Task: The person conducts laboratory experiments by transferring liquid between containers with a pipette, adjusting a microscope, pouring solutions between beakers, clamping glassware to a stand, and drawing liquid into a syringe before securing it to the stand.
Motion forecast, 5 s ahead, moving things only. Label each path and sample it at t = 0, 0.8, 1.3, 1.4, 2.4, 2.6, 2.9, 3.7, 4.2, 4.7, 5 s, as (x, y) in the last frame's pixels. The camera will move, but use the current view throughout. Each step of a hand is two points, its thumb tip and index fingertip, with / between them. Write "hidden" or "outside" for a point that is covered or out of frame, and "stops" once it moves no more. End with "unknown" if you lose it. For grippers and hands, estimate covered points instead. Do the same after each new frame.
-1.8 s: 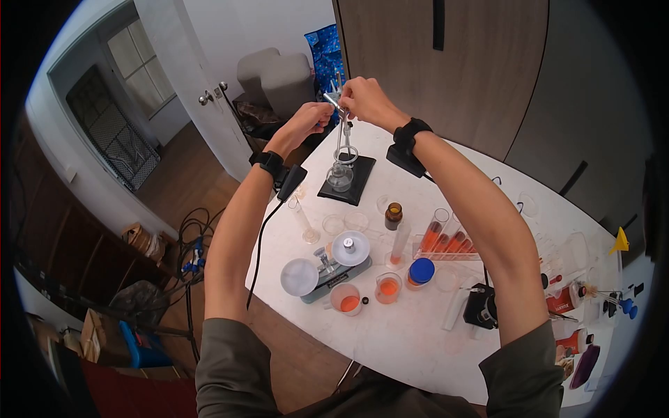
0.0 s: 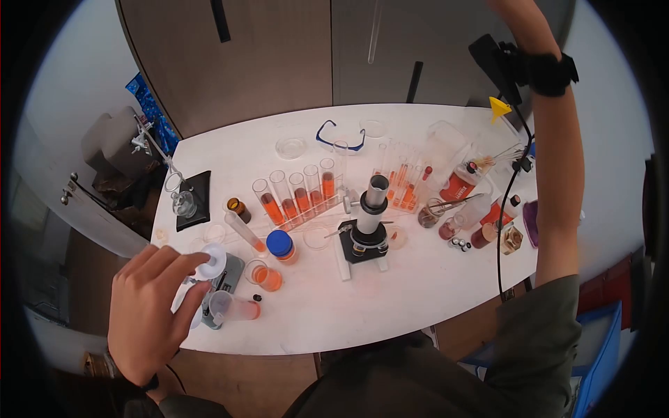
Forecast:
thin glass rod: hidden (512, 129) (494, 137) (488, 142) (459, 168) (459, 172) (459, 177) (466, 188) (472, 189) stops

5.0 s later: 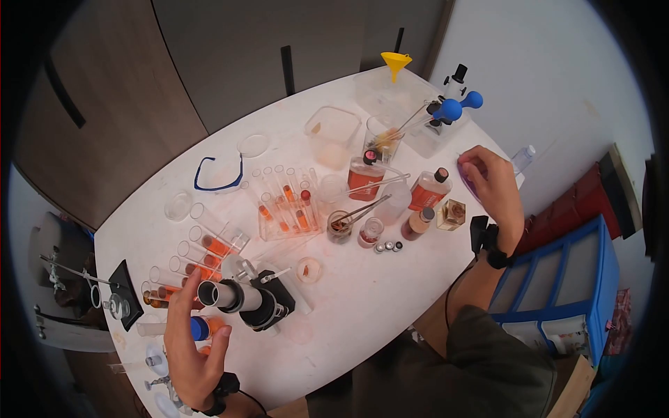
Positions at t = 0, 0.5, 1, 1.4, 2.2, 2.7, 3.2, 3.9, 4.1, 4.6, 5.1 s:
clear plastic syringe: hidden hidden (483, 179) (385, 274) (43, 309) (63, 272) (78, 280) (77, 281) (76, 283) hidden hidden
left hand: (220, 332)/(193, 275) (219, 334)/(197, 279) (225, 334)/(197, 281) (231, 355)/(175, 303) (59, 333)/(53, 322) (59, 290)/(53, 290) (60, 292)/(56, 293) stops
right hand: (464, 169)/(462, 161) (454, 197)/(450, 185) (489, 187)/(491, 180) (414, 279)/(357, 261) unknown

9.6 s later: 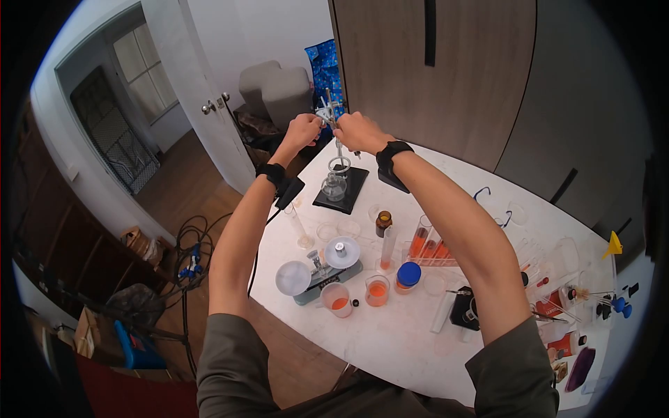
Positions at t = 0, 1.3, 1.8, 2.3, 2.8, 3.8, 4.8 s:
clear plastic syringe: (355, 148) (333, 101) (331, 111) (330, 110) (330, 107) (336, 106) (338, 110)
left hand: (320, 123)/(322, 128) (322, 125)/(314, 121) (318, 122)/(321, 128) (321, 121)/(317, 125) (325, 122)/(324, 126) (324, 119)/(330, 132) (340, 113)/(334, 108)
right hand: (335, 135)/(341, 134) (338, 92)/(336, 82) (327, 103)/(325, 97) (325, 103)/(321, 99) (332, 101)/(326, 93) (335, 104)/(328, 101) (337, 101)/(335, 99)

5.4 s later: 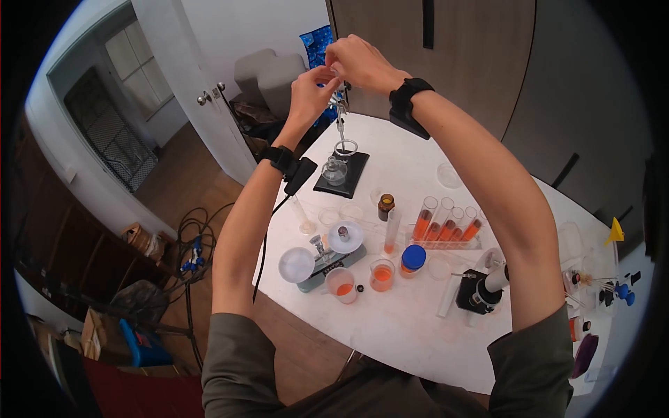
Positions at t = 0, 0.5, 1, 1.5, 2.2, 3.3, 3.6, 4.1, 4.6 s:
clear plastic syringe: (338, 75) (322, 75) (247, 79) (418, 264) (432, 278) (422, 291) (426, 278) (431, 281) (436, 282)
left hand: (340, 79)/(333, 74) (325, 63)/(326, 62) (207, 104)/(227, 79) (420, 276)/(435, 255) (422, 267)/(435, 284) (401, 253)/(417, 271) (410, 248)/(425, 273) (420, 257)/(450, 271) (418, 262)/(437, 250)
right hand: (336, 65)/(334, 63) (323, 51)/(328, 39) (431, 75)/(430, 55) (441, 289)/(450, 282) (431, 300)/(436, 296) (421, 308)/(427, 310) (416, 317)/(434, 298) (419, 326)/(430, 281) (418, 329)/(432, 286)

